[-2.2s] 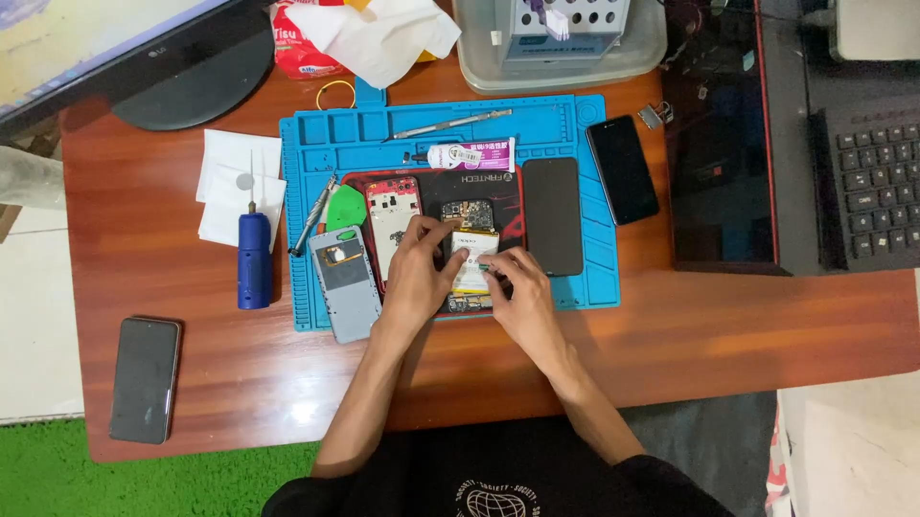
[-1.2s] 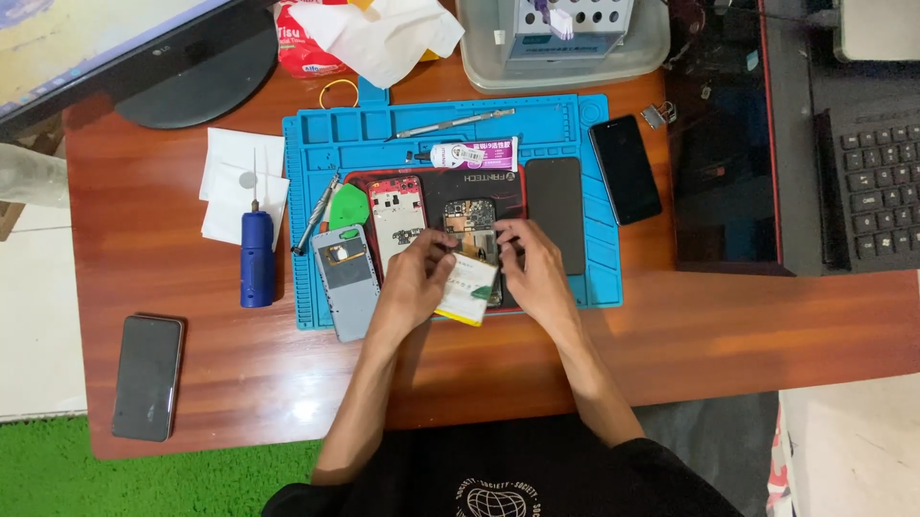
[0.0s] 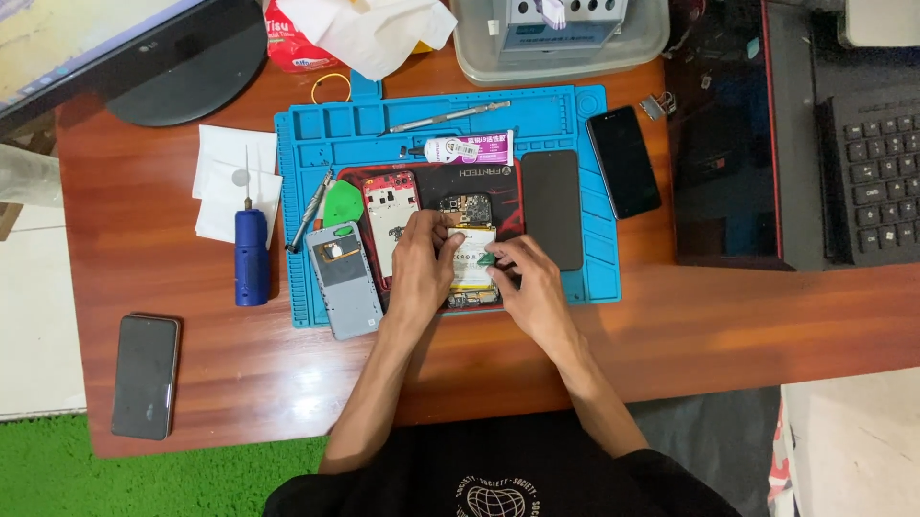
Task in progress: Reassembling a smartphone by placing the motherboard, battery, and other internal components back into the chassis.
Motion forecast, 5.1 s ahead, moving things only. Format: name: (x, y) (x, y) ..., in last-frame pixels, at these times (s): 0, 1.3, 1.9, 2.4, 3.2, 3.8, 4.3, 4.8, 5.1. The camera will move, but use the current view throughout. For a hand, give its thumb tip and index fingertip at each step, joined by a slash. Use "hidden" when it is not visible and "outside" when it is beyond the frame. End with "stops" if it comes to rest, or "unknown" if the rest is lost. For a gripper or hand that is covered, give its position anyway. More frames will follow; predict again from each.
white OPPO phone battery: (471, 258) (468, 262) (465, 263) (470, 269) (469, 275) (472, 273) (475, 273) (468, 280) (471, 281)
left hand: (459, 236)/(451, 225) (454, 260)/(443, 229) (460, 253)/(427, 216) (466, 258)/(453, 254) (463, 264)/(451, 258) (464, 263)/(451, 256) (467, 265)/(455, 256) stops
right hand: (492, 270)/(486, 250) (484, 245)/(508, 204) (478, 243)/(492, 216) (483, 242)/(491, 230) (481, 241)/(488, 250) (494, 235)/(504, 238) (495, 237)/(504, 240) (491, 245)/(491, 247) (490, 240)/(491, 244)

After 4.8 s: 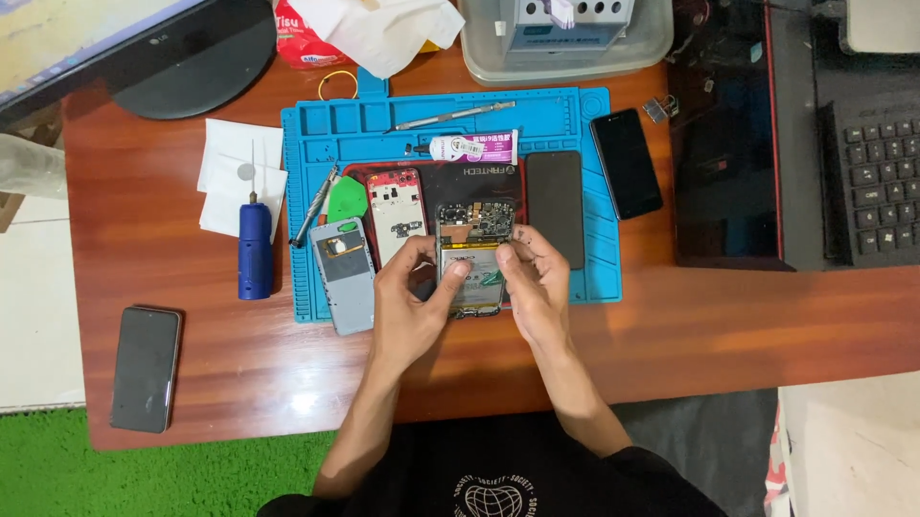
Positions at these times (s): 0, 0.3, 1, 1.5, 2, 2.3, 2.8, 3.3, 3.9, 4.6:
phone chassis with screen and motherboard: (473, 258) (477, 259) (477, 258) (484, 268) (487, 299) (482, 299) (465, 283) (498, 268) (493, 278) (501, 289)
left hand: (466, 264)/(455, 254) (470, 266)/(459, 256) (468, 260)/(460, 247) (468, 262)/(461, 253) (454, 246)/(464, 204) (458, 252)/(464, 244) (460, 237)/(460, 231) (413, 242)/(416, 290) (497, 306)/(476, 255) (513, 324)/(487, 273)
right hand: (496, 241)/(496, 243) (495, 236)/(496, 240) (498, 232)/(493, 229) (502, 237)/(501, 232) (484, 260)/(467, 261) (450, 287)/(435, 285) (475, 298)/(479, 283) (504, 268)/(498, 269) (502, 269)/(492, 271) (491, 281)/(483, 290)

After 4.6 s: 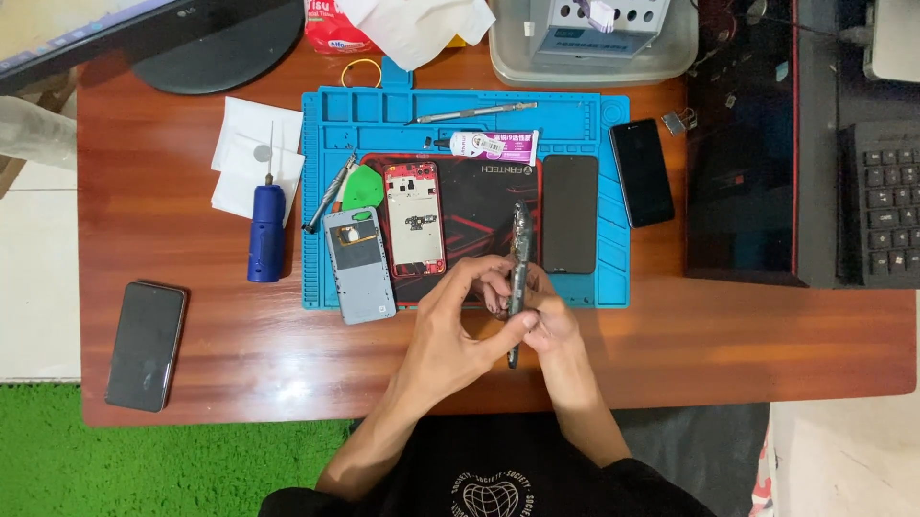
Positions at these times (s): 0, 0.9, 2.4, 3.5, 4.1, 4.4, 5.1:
phone chassis with screen and motherboard: (519, 284) (478, 256) (462, 246) (365, 247) (366, 243) (379, 250) (424, 233)
small black charging circuit board: (421, 221) (421, 221) (421, 221) (421, 221) (429, 221) (446, 225) (441, 287)
left hand: (533, 318)/(510, 266) (458, 251)/(459, 256) (455, 242)/(447, 246) (360, 248)/(354, 241) (359, 246)/(354, 236) (359, 239)/(371, 227) (382, 207)/(451, 193)
right hand: (506, 277)/(496, 285) (490, 282)/(495, 256) (467, 274)/(470, 245) (447, 226)/(455, 207) (443, 227)/(434, 212) (451, 235)/(452, 226) (457, 285)/(463, 268)

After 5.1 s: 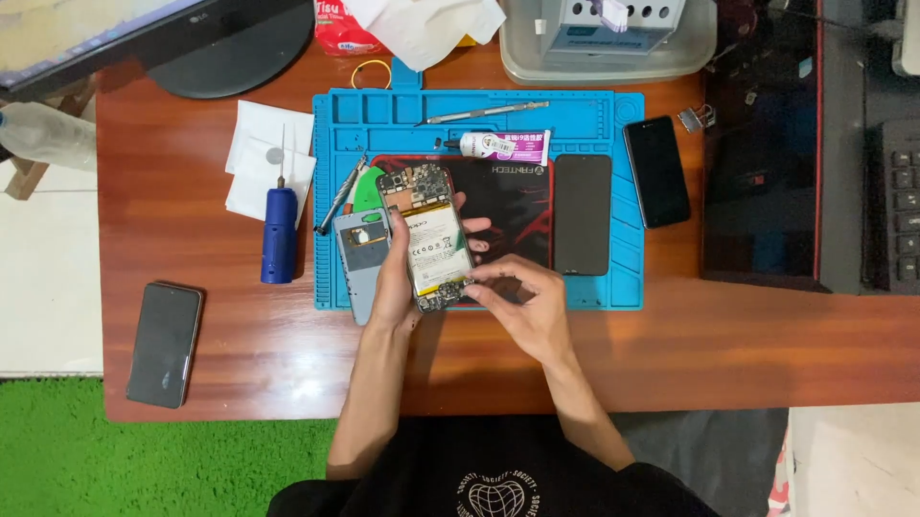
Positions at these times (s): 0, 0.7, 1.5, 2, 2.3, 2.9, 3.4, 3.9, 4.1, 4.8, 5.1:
white OPPO phone battery: (437, 247) (432, 252) (470, 219) (498, 191) (507, 192) (509, 194) (508, 175) (554, 125) (557, 135) (557, 126) (556, 122)
phone chassis with screen and motherboard: (433, 237) (426, 241) (470, 207) (501, 180) (509, 180) (509, 181) (510, 160) (564, 93) (567, 100) (571, 90) (573, 85)
small black charging circuit board: (450, 292) (438, 304) (469, 276) (490, 246) (500, 247) (495, 251) (491, 241) (516, 211) (517, 214) (512, 197) (517, 192)
left hand: (391, 212)/(460, 196) (386, 215)/(455, 199) (447, 191)/(455, 157) (477, 260)/(488, 254) (470, 255)/(488, 249) (475, 256)/(472, 238) (462, 242)/(471, 237) (489, 208)/(480, 190) (489, 191)/(480, 166) (490, 187)/(479, 159) (496, 181)/(481, 180)
right hand: (465, 290)/(472, 273) (451, 300)/(451, 292) (485, 235)/(482, 200) (510, 208)/(512, 174) (521, 208)/(520, 174) (512, 231)/(517, 176) (503, 242)/(514, 156) (528, 225)/(571, 97) (529, 234)/(571, 106) (525, 213)/(570, 98) (523, 209)/(577, 86)

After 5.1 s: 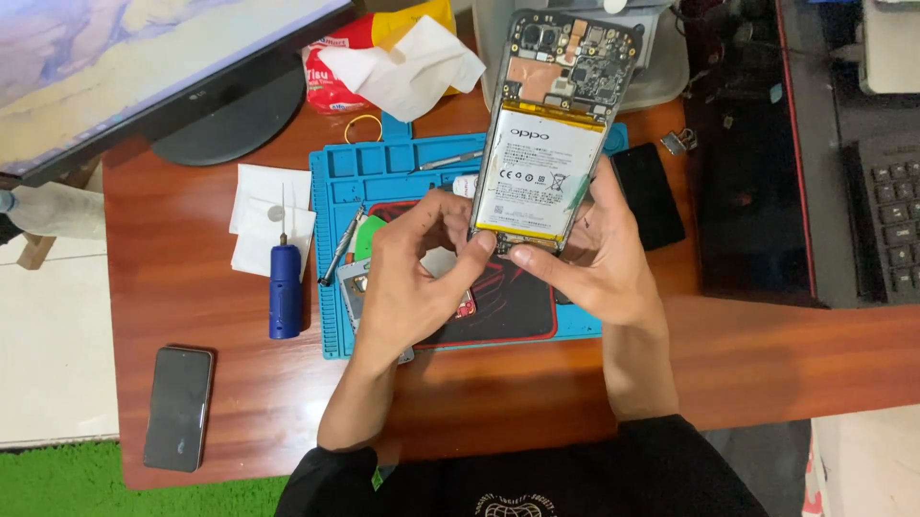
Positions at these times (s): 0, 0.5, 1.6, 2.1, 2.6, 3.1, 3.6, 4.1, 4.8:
white OPPO phone battery: (539, 174) (546, 172) (559, 164) (553, 169) (557, 174) (563, 179) (560, 176) (560, 185) (570, 188)
phone chassis with screen and motherboard: (551, 139) (557, 139) (569, 134) (560, 141) (570, 146) (581, 148) (578, 146) (588, 154) (599, 154)
left hand: (487, 234)/(473, 234) (492, 236)/(483, 236) (495, 245)/(497, 232) (490, 250)/(486, 249) (498, 243)/(487, 241) (483, 240)/(489, 246) (491, 237)/(492, 233) stops
right hand: (516, 255)/(556, 138) (520, 248)/(559, 142) (532, 244)/(564, 147) (528, 252)/(555, 153) (517, 253)/(566, 151) (524, 249)/(575, 152) (522, 251)/(575, 152) (515, 247)/(582, 163) (519, 252)/(589, 169)

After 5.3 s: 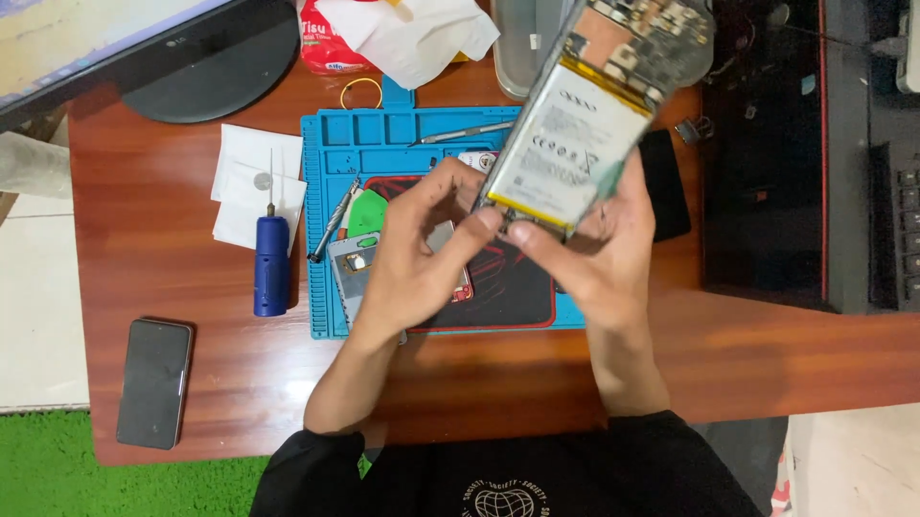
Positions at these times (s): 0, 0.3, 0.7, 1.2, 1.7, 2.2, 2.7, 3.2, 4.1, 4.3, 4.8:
white OPPO phone battery: (569, 144) (518, 170) (492, 207) (503, 203) (488, 230) (494, 222) hidden hidden hidden hidden hidden
phone chassis with screen and motherboard: (589, 112) (523, 153) (494, 195) (504, 196) (486, 215) (489, 214) (481, 220) (466, 243) (473, 239) (472, 242) (481, 243)
red phone midframe: (441, 251) (441, 251) (443, 247) (483, 248) (449, 280) (478, 282) (481, 276) (473, 245) (482, 242) stops
small black charging circuit board: (509, 221) (490, 228) (475, 254) (481, 265) (487, 275) hidden hidden hidden hidden hidden hidden
left hand: (497, 208)/(490, 214) (421, 188)/(417, 183) (402, 205)/(396, 196) (407, 194)/(427, 192) (388, 235)/(397, 228) (477, 233)/(486, 215) (487, 228)/(489, 213) (477, 186)/(479, 164) (481, 167)/(482, 176) (482, 163)/(479, 185) (471, 148)/(482, 168)
right hand: (512, 227)/(574, 126) (492, 233)/(521, 163) (486, 254)/(506, 186) (507, 233)/(526, 186) (514, 218)/(499, 192) (482, 234)/(479, 207) (520, 217)/(489, 204) (473, 246)/(471, 214) (465, 240)/(465, 206) (461, 241)/(459, 208) (499, 237)/(486, 212)

